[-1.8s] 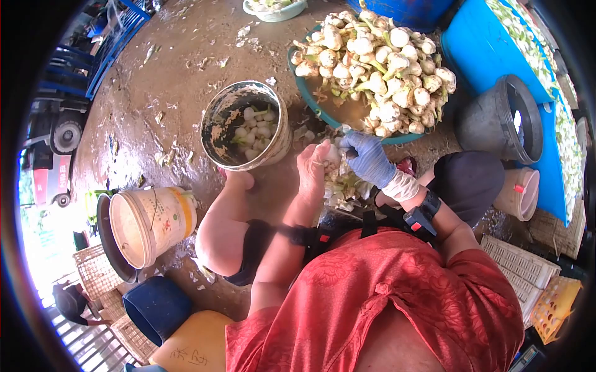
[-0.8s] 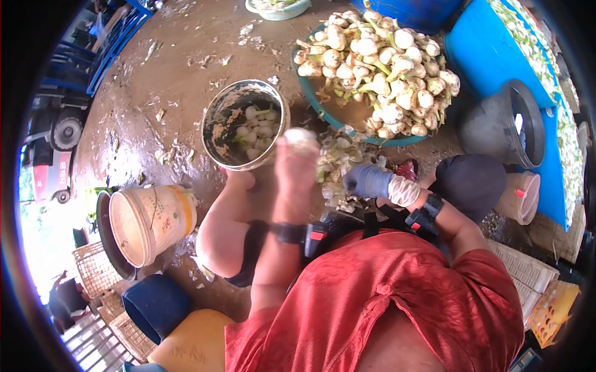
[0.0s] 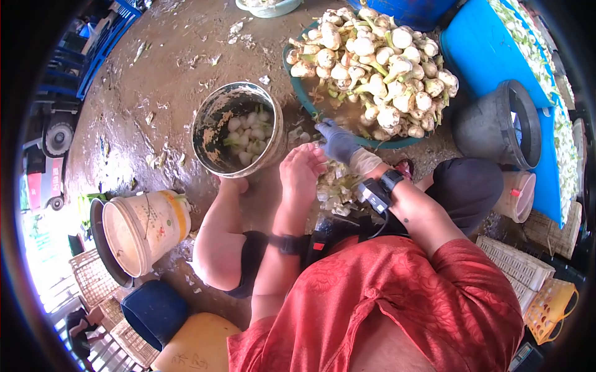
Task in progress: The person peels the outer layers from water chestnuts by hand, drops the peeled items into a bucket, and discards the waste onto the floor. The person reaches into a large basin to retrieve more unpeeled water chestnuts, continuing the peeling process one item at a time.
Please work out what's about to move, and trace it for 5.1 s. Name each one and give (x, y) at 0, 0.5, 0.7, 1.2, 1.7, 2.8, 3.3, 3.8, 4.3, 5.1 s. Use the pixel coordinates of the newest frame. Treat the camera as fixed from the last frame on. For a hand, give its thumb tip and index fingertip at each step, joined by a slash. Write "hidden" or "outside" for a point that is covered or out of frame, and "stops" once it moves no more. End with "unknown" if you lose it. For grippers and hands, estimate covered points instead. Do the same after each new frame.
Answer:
large garlic bulb with green stalk: hidden (338, 119) (346, 116) (319, 155) (327, 148) (321, 155) (327, 153) (318, 152) (326, 163) (332, 160)
left hand: (304, 147)/(313, 147) (305, 146)/(313, 147) (306, 148)/(313, 148) (306, 141)/(317, 145) (339, 161)/(316, 141) (313, 149)/(317, 147) (309, 145)/(333, 146) (315, 149)/(321, 146) (324, 166)/(325, 144) (344, 173)/(329, 143)
right hand: (317, 141)/(321, 126) (347, 127)/(356, 122) (352, 129)/(354, 123) (349, 157)/(345, 150) (338, 140)/(334, 145) (330, 140)/(330, 149) (340, 155)/(339, 140) (350, 145)/(342, 139) (357, 133)/(357, 126) (349, 144)/(346, 141)

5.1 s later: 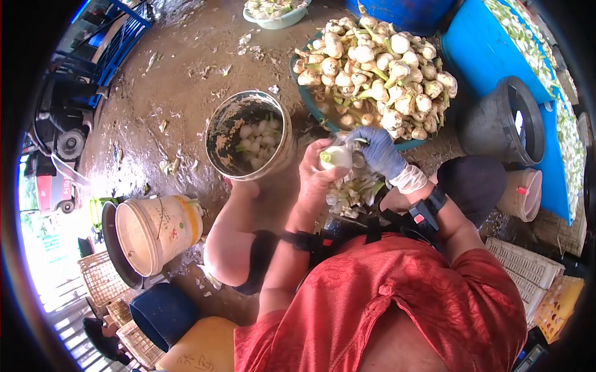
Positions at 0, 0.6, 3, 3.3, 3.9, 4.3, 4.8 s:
large garlic bulb with green stalk: (336, 159) (310, 167) (398, 95) hidden hidden hidden hidden
left hand: (347, 170)/(333, 144) (293, 161)/(312, 149) (321, 148)/(329, 148) (324, 150)/(330, 149) (330, 151)/(336, 151) (322, 146)/(324, 142) (334, 157)/(315, 142)
right hand: (352, 144)/(349, 142) (354, 160)/(347, 139) (408, 111)/(399, 102) (414, 74)/(412, 63) (350, 121)/(354, 113) (338, 117)/(341, 118) (330, 136)/(332, 138)

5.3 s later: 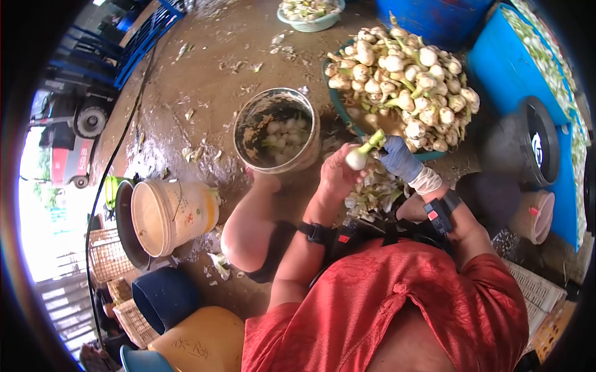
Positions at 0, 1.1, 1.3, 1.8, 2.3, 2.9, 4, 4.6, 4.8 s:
small garlic bulb with green stalk: (359, 158) (344, 160) (327, 152) (351, 167) (361, 179) hidden hidden hidden hidden
left hand: (343, 145)/(359, 146) (332, 150)/(345, 146) (315, 146)/(328, 140) (342, 155)/(350, 150) (303, 148)/(313, 146) (355, 157)/(357, 158) (365, 163)/(353, 151) (357, 159)/(348, 146) (343, 154)/(345, 144)
right hand: (372, 153)/(369, 144) (381, 153)/(381, 143) (385, 172)/(381, 161) (361, 177)/(358, 160) (361, 170)/(357, 171) (368, 132)/(372, 125) (368, 154)/(370, 152) (377, 155)/(380, 153) (387, 153)/(390, 151)

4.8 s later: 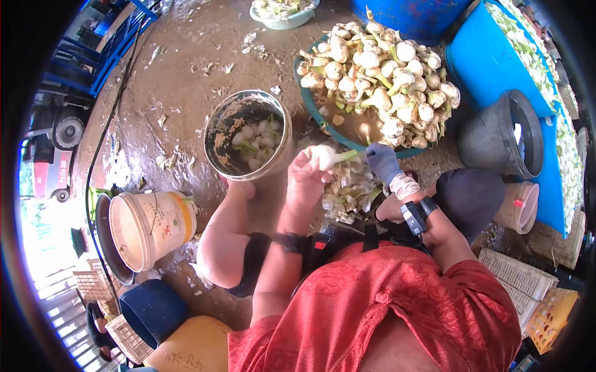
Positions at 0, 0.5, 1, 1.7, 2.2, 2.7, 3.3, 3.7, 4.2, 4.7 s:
garlic bulb with green stalk: (325, 157) (331, 163) (338, 168) (322, 162) (325, 162) (335, 160) (345, 158) (343, 162) (345, 163) (335, 143)
left hand: (315, 160)/(318, 149) (333, 162)/(334, 155) (335, 168)/(340, 153) (311, 156)/(323, 149) (317, 157)/(325, 152) (319, 154)/(324, 154) (328, 161)/(330, 163) (330, 164)/(333, 169) (332, 164)/(335, 170) (343, 178)/(344, 185)
right hand: (364, 154)/(366, 151) (344, 172)/(338, 161) (348, 169)/(346, 170) (343, 176)/(341, 148) (339, 178)/(339, 150) (354, 162)/(348, 154) (363, 156)/(359, 152) (360, 158)/(356, 156) (363, 156)/(356, 154) (351, 141)/(346, 134)

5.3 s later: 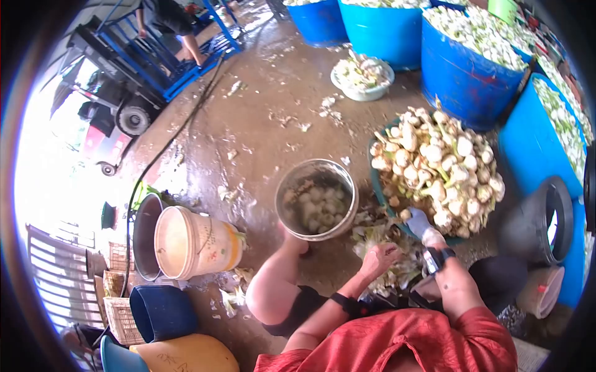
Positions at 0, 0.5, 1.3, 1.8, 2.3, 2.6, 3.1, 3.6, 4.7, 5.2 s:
garlic bulb with green stalk: (405, 215) (382, 241) (386, 240) (387, 247) (393, 244) (394, 246) (386, 246) (393, 249) stops
left hand: (400, 252)/(396, 250) (379, 234)/(387, 237) (390, 244)/(388, 235) (382, 240)/(390, 235) (393, 244)/(394, 238) (388, 239)/(398, 237) (392, 252)/(388, 235) (396, 256)/(393, 236) (402, 260)/(396, 233) (402, 256)/(395, 242)
right hand: (403, 218)/(404, 212) (393, 239)/(393, 235) (392, 237)/(392, 238) (395, 250)/(395, 247) (394, 251)/(396, 243) (400, 243)/(399, 242) (408, 233)/(410, 225) (401, 247)/(403, 237) (406, 238)/(406, 236) (403, 254)/(403, 246)

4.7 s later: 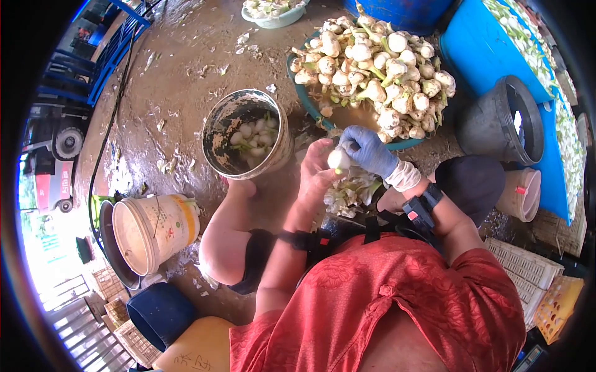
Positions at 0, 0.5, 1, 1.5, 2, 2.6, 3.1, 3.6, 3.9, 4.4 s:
garlic bulb with green stalk: (339, 160) (340, 158) (356, 142) (220, 121) hidden hidden hidden hidden hidden hidden
garlic bulb with green stalk: hidden hidden hidden hidden hidden hidden (346, 121) (333, 151) (316, 152) (326, 157)
left hand: (346, 168)/(332, 140) (348, 165)/(337, 152) (340, 162)/(336, 167) (344, 177)/(343, 172) (353, 185)/(351, 169) (353, 183)/(349, 167) (351, 169)/(344, 157) (330, 153)/(331, 145) (316, 153)/(312, 143) (334, 166)/(316, 151)
right hand: (346, 144)/(346, 142) (348, 162)/(345, 154) (368, 141)/(364, 136) (320, 132)/(316, 122) (348, 119)/(365, 107) (334, 96)/(340, 94) (349, 114)/(350, 109) (346, 129)/(344, 126) (356, 137)/(354, 140) (328, 142)/(330, 149)

